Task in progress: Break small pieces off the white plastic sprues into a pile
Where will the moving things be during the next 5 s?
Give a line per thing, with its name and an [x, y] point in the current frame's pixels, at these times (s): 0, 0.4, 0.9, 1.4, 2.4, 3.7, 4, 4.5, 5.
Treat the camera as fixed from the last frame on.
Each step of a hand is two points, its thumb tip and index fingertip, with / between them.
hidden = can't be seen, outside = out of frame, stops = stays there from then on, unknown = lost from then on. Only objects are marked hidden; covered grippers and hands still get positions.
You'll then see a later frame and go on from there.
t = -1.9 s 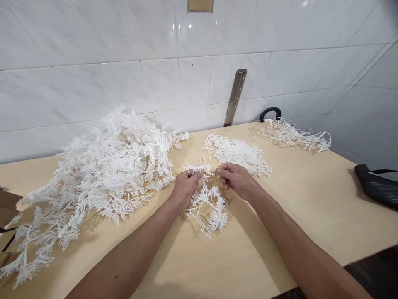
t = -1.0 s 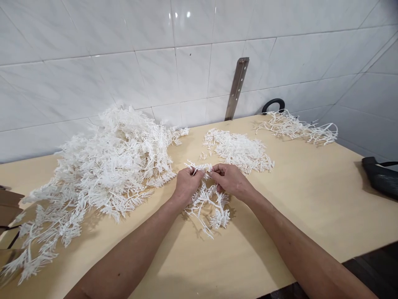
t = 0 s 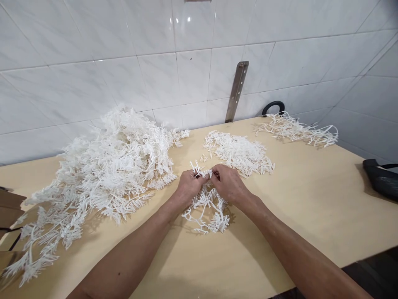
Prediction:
left hand: [215, 177]/[208, 181] [211, 169]/[201, 179] [212, 169]/[201, 177] [212, 171]/[202, 178] [206, 167]/[198, 175] unknown
right hand: [215, 174]/[212, 177] [230, 161]/[231, 159] [210, 173]/[212, 178] [210, 175]/[213, 181] [228, 163]/[229, 166] [210, 176]/[214, 182] [211, 177]/[214, 181] [221, 164]/[222, 166] [204, 176]/[209, 183]

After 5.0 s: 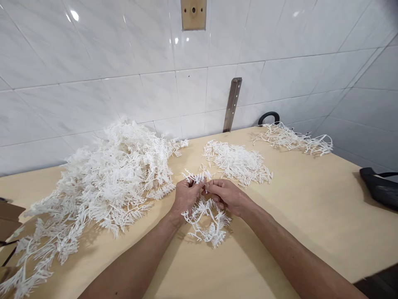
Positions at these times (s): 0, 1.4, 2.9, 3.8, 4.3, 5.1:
left hand: [209, 178]/[200, 188] [209, 187]/[207, 189] [206, 180]/[200, 191] stops
right hand: [203, 186]/[208, 193] [212, 178]/[212, 184] [225, 175]/[224, 175] [209, 185]/[208, 188] [210, 185]/[209, 188] [225, 175]/[222, 170]

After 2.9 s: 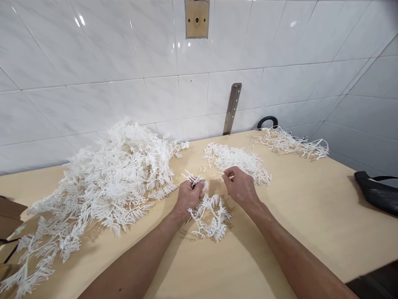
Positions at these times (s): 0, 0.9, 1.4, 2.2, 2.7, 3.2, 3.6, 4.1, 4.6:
right hand: [225, 177]/[224, 176] [209, 186]/[208, 189] [210, 186]/[209, 189] [225, 176]/[222, 172] [209, 184]/[208, 186] [211, 183]/[207, 183] [211, 184]/[211, 188] [226, 171]/[226, 172] [213, 185]/[208, 184]

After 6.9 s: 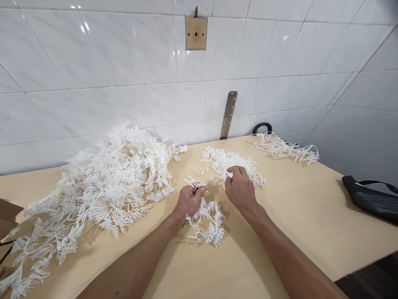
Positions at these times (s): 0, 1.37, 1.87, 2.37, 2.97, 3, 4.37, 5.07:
white plastic branched sprue: [206, 217] [208, 220] [208, 222] [209, 223] [196, 215] [196, 215] [199, 213] [207, 202]
left hand: [206, 188]/[205, 196] [210, 190]/[204, 197] [211, 191]/[203, 201] [210, 195]/[203, 201] [190, 183]/[188, 188] [191, 183]/[189, 189] [191, 173]/[194, 169] [206, 184]/[206, 194]
right hand: [229, 178]/[224, 174] [229, 176]/[227, 177] [209, 188]/[206, 190] [212, 189]/[210, 194] [212, 182]/[208, 181] [210, 184]/[205, 182] [209, 199]/[207, 198] [218, 179]/[219, 181]

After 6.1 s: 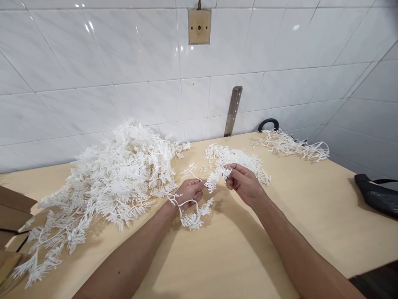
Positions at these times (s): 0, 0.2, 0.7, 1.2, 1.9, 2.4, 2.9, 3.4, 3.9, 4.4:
white plastic branched sprue: [200, 199] [197, 203] [201, 201] [201, 198] [203, 195] [201, 198] [200, 200] [198, 201] [197, 200] [204, 208]
left hand: [208, 183]/[198, 191] [208, 180]/[203, 191] [204, 176]/[206, 181] [203, 177]/[203, 177] [201, 176]/[203, 175] [201, 177]/[206, 177] [209, 182]/[209, 180] [210, 182]/[204, 182] [206, 179]/[201, 184] [218, 189]/[211, 195]
right hand: [227, 170]/[227, 170] [227, 170]/[226, 173] [222, 172]/[220, 178] [212, 196]/[217, 201] [216, 182]/[217, 169] [213, 181]/[217, 182] [217, 179]/[215, 181] [211, 187]/[216, 191] [211, 189]/[213, 190] [220, 179]/[216, 180]

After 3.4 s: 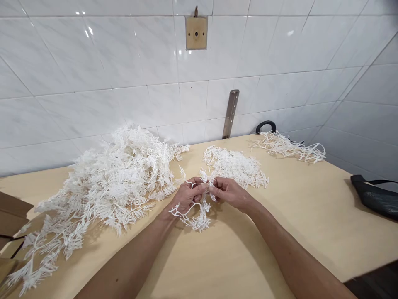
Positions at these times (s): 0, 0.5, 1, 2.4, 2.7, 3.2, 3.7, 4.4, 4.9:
white plastic branched sprue: [197, 204] [195, 203] [202, 210] [203, 206] [205, 208] [205, 210] [200, 205] [203, 205] [205, 204]
left hand: [208, 185]/[202, 184] [205, 182]/[199, 187] [217, 192]/[210, 197] [210, 187]/[204, 185] [211, 190]/[209, 191] [212, 194]/[209, 191] [207, 184]/[200, 186] [206, 184]/[203, 186] [204, 186]/[207, 184]
right hand: [209, 190]/[214, 194] [209, 192]/[212, 193] [218, 182]/[215, 182] [212, 183]/[214, 185] [212, 184]/[213, 185] [212, 188]/[212, 183] [213, 182]/[212, 183] [210, 185]/[211, 190] [209, 185]/[210, 189]

